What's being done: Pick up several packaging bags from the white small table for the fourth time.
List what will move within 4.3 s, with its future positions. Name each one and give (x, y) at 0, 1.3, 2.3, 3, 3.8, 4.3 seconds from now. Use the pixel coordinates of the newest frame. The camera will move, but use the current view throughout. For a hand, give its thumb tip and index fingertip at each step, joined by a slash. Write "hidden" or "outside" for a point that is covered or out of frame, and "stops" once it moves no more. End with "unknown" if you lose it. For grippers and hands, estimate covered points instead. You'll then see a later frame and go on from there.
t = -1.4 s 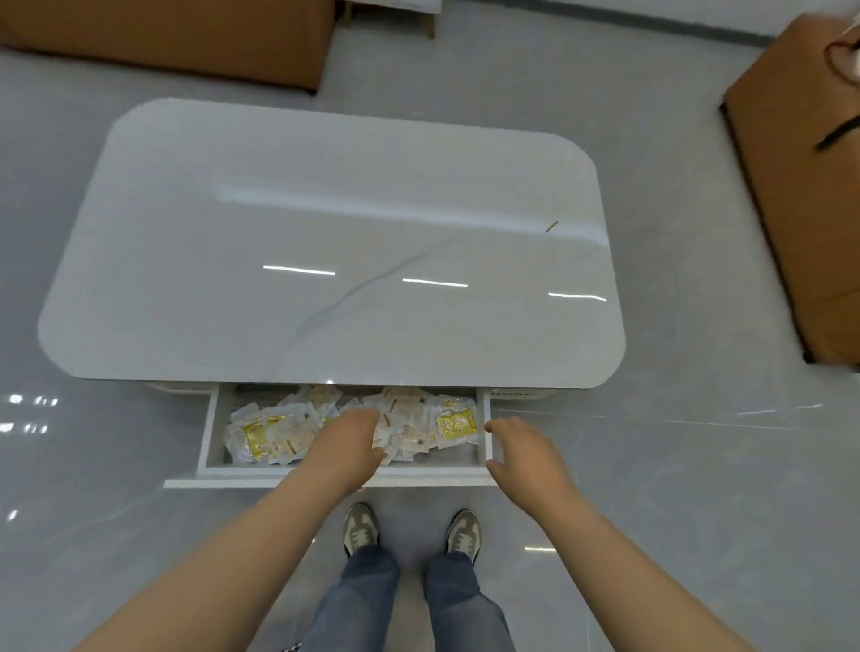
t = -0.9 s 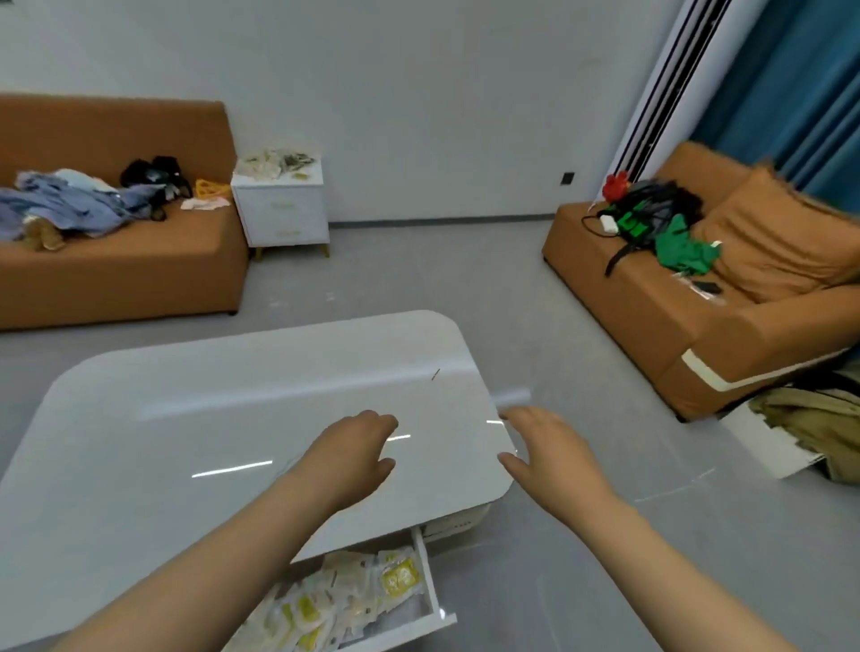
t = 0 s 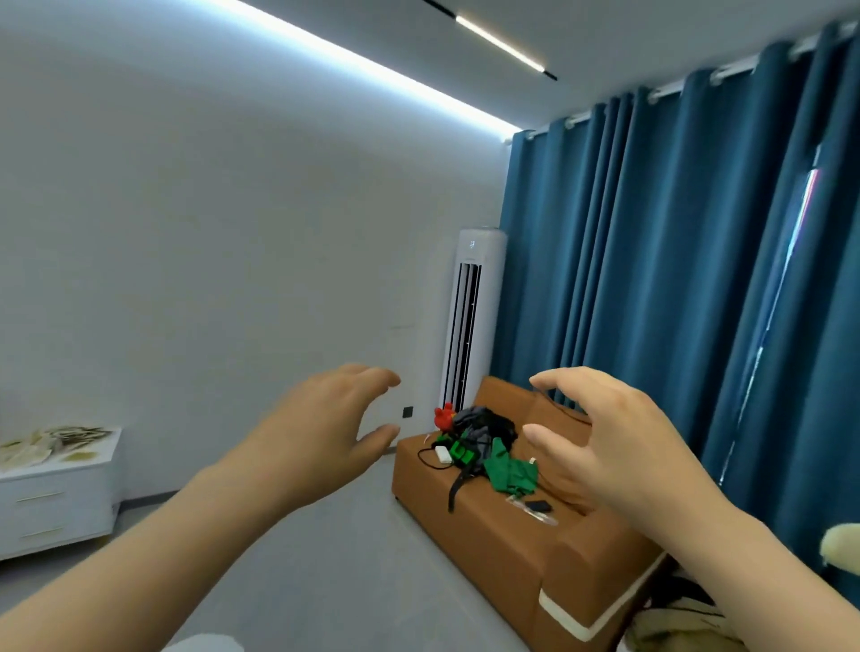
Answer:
left hand: (410, 410)/(415, 357) (423, 290)/(419, 273) (301, 291)/(297, 280) (207, 311)/(198, 303) (96, 331)/(89, 328) (46, 350)/(38, 350)
right hand: (523, 430)/(522, 379) (443, 294)/(440, 278) (322, 291)/(318, 281) (234, 305)/(227, 297) (133, 326)/(128, 321) (95, 344)/(91, 342)

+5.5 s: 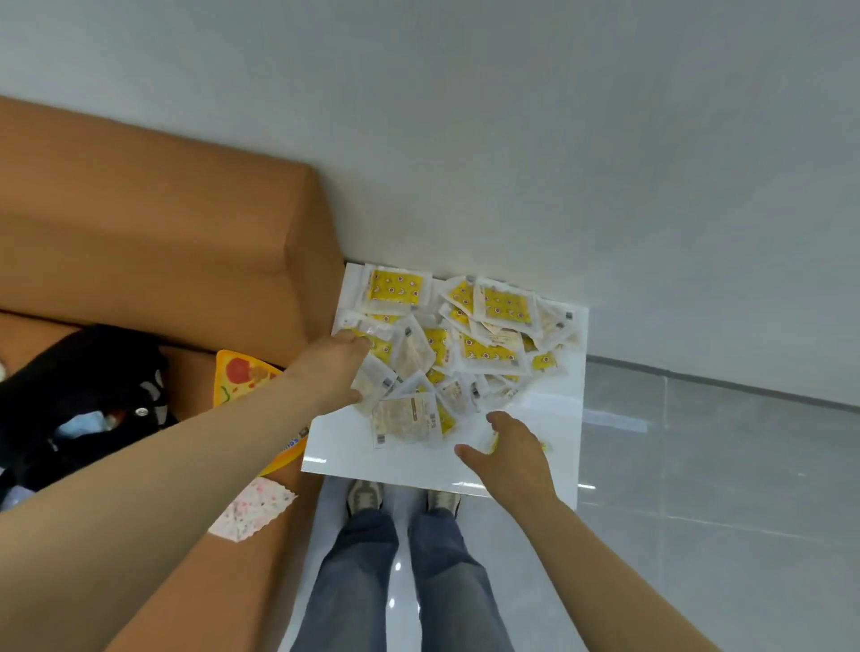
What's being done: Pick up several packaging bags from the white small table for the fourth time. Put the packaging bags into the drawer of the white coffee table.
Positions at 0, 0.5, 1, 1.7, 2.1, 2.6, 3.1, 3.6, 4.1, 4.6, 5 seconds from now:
small bunch of white and yellow packets: (374, 380) (374, 380) (375, 380) (375, 403) (367, 403) (385, 377) hidden hidden hidden hidden hidden
fanned bunch of white and yellow packets: (408, 414) (408, 414) (405, 416) (422, 439) (437, 444) (547, 438) hidden hidden hidden hidden hidden
left hand: (364, 395)/(364, 345) (363, 394)/(378, 318) (364, 392)/(372, 337) (376, 403)/(362, 380) (369, 401)/(350, 369) (396, 358)/(351, 339) unknown
right hand: (456, 441)/(488, 408) (419, 433)/(457, 412) (418, 426)/(437, 419) (447, 445)/(446, 452) (468, 444)/(467, 451) (579, 423)/(584, 440) unknown

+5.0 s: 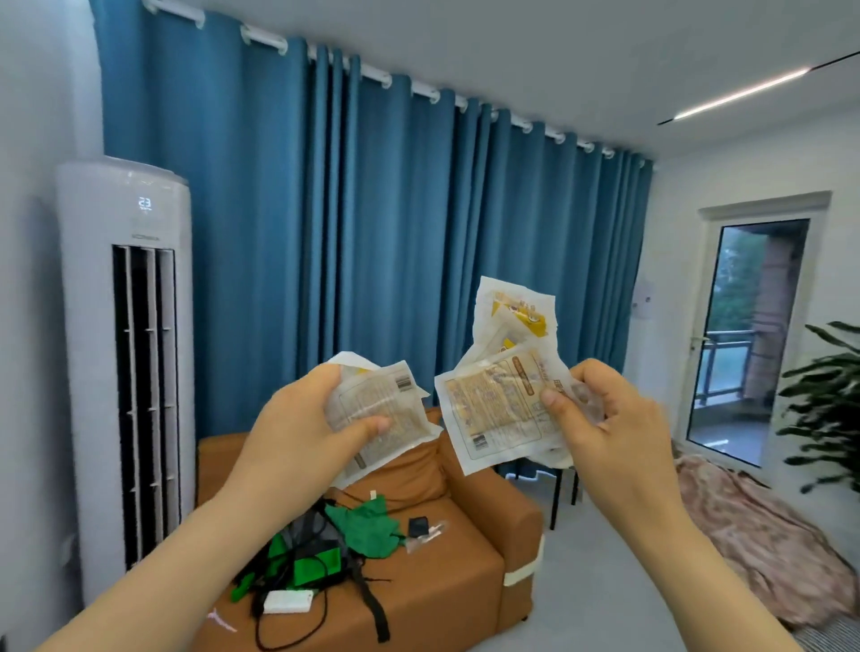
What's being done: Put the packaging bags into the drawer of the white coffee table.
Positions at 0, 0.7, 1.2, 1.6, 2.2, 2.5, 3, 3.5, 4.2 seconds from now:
small bunch of white and yellow packets: (378, 415) (545, 366) (572, 358) (638, 373) (740, 404) (781, 423) outside outside outside
fanned bunch of white and yellow packets: (508, 390) (620, 353) (626, 353) (691, 371) (795, 417) (825, 444) outside outside outside
left hand: (391, 416)/(369, 404) (555, 365)/(545, 356) (573, 353)/(565, 347) (638, 368)/(631, 363) (739, 398)/(733, 392) (773, 413)/(769, 407) (856, 450)/(849, 442) outside outside
right hand: (542, 388)/(556, 408) (642, 351)/(648, 362) (640, 351)/(642, 360) (702, 369)/(703, 377) (806, 413)/(807, 417) (833, 438)/(828, 435) outside outside outside

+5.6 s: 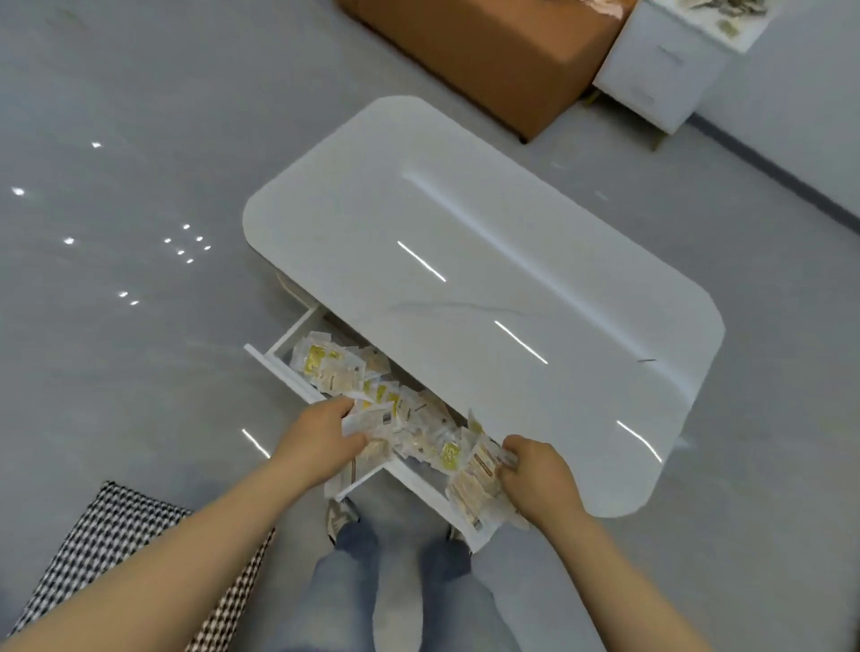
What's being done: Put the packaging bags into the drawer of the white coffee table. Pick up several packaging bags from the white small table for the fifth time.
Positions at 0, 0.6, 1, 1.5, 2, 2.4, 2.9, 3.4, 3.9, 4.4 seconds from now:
small bunch of white and yellow packets: (365, 433) (382, 416) (398, 411) (396, 412) (396, 412) (396, 412) (396, 412) hidden hidden hidden
fanned bunch of white and yellow packets: (480, 480) (456, 494) (446, 480) (420, 449) (441, 431) (441, 431) (441, 431) hidden hidden hidden
left hand: (370, 429)/(361, 419) (385, 406)/(377, 404) (399, 407)/(386, 399) (370, 418)/(367, 404) (377, 409)/(379, 393) (394, 405)/(405, 381) (682, 508)/(724, 444) unknown
right hand: (507, 466)/(507, 472) (477, 468)/(476, 469) (462, 454)/(459, 453) (438, 427)/(435, 421) (459, 448)/(458, 434) (479, 451)/(490, 428) (859, 622)/outside unknown

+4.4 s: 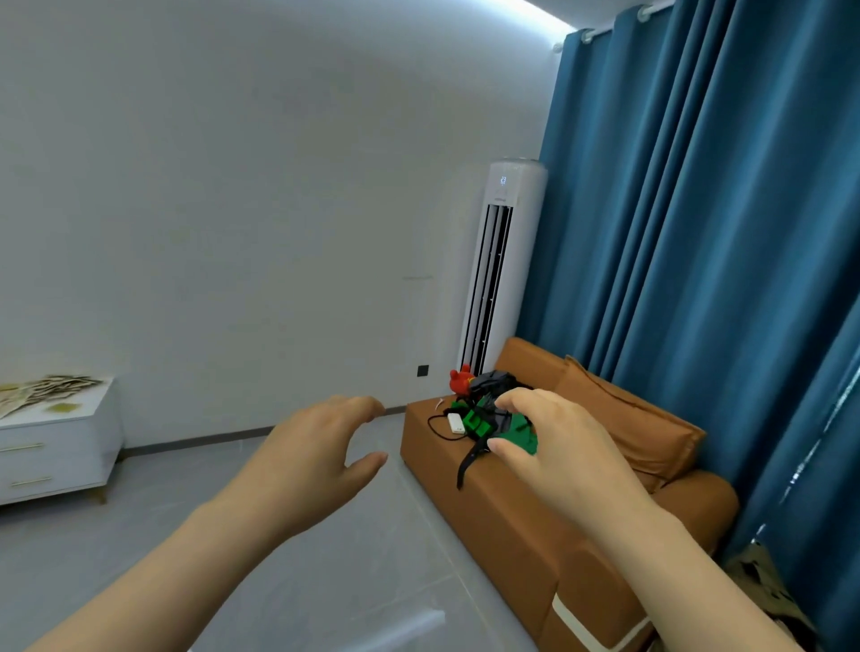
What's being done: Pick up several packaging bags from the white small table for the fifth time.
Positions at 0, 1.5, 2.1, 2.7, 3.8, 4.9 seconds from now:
left hand: (396, 438)/(394, 391) (228, 311)/(221, 299) (184, 297)/(176, 290) (77, 308)/(69, 304) outside outside
right hand: (485, 436)/(487, 400) (262, 304)/(260, 295) (215, 287)/(211, 281) (126, 299)/(123, 295) (59, 308)/(61, 308) (52, 355)/(69, 358)

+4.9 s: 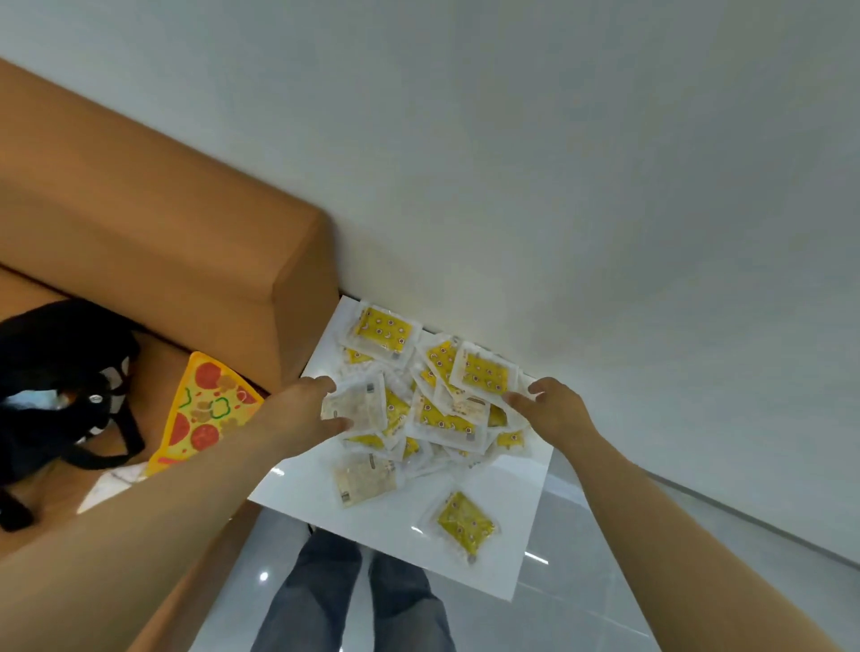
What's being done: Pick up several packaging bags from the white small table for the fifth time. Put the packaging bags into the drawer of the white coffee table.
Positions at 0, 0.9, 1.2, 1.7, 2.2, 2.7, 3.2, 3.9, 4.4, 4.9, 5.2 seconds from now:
bunch of white packets with barcode: (359, 405) (377, 409) (377, 413) (362, 422) (351, 420) (341, 422) (322, 418) hidden hidden hidden hidden
bunch of yellow patterned packets: (485, 372) (474, 373) (465, 375) (435, 370) (433, 360) (423, 368) (436, 378) hidden hidden hidden hidden
left hand: (350, 419)/(331, 387) (397, 415)/(353, 372) (397, 414)/(358, 391) (380, 404)/(356, 406) (365, 400)/(338, 416) (355, 402)/(334, 412) (340, 403)/(321, 413) unknown
right hand: (506, 392)/(529, 390) (456, 368)/(500, 374) (451, 373)/(479, 367) (425, 379)/(449, 354) (433, 371)/(450, 351) (418, 383)/(435, 358) (432, 394)/(450, 389) unknown

